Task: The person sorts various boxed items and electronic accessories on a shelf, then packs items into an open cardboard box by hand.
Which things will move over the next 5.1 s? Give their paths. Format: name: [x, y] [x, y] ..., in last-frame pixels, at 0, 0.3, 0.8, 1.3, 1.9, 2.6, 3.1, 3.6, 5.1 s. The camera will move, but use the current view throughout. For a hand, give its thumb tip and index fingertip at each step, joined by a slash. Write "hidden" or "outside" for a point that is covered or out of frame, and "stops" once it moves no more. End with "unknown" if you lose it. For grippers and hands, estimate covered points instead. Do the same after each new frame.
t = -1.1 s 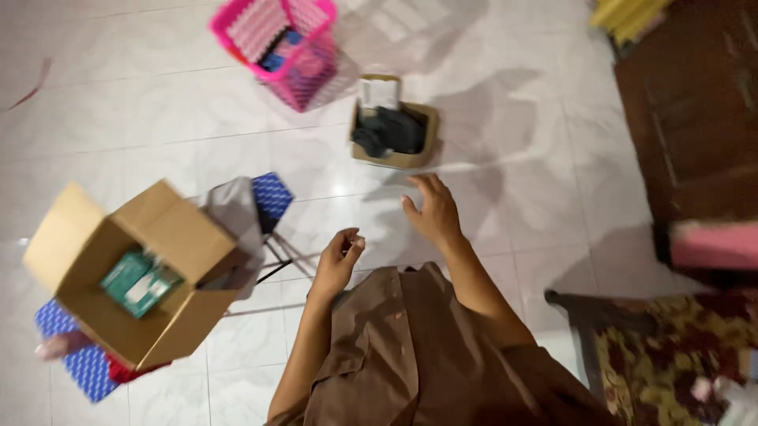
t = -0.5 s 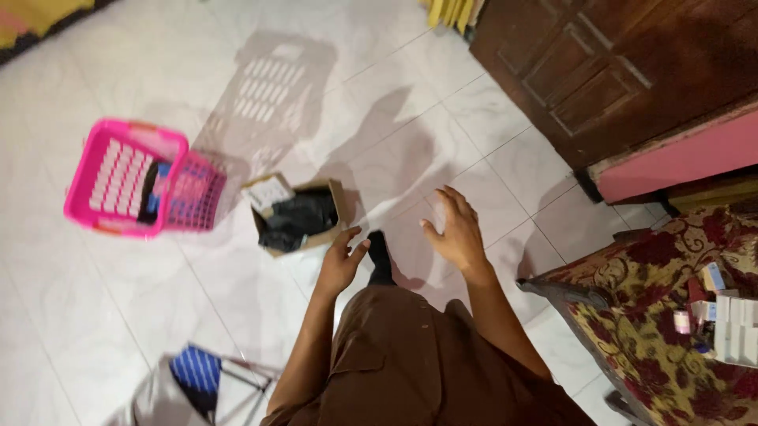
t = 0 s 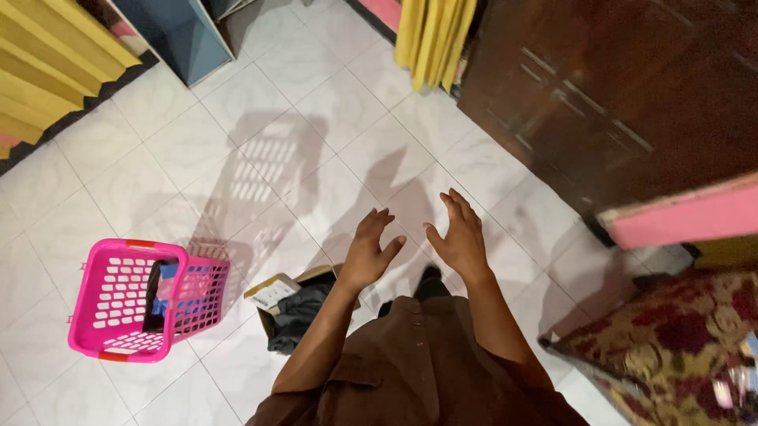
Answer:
left hand: [402, 239]/[391, 217] [385, 135]/[372, 121] [321, 21]/[306, 17] outside outside outside outside outside outside
right hand: [427, 226]/[444, 193] [407, 124]/[420, 94] outside outside outside outside outside outside outside

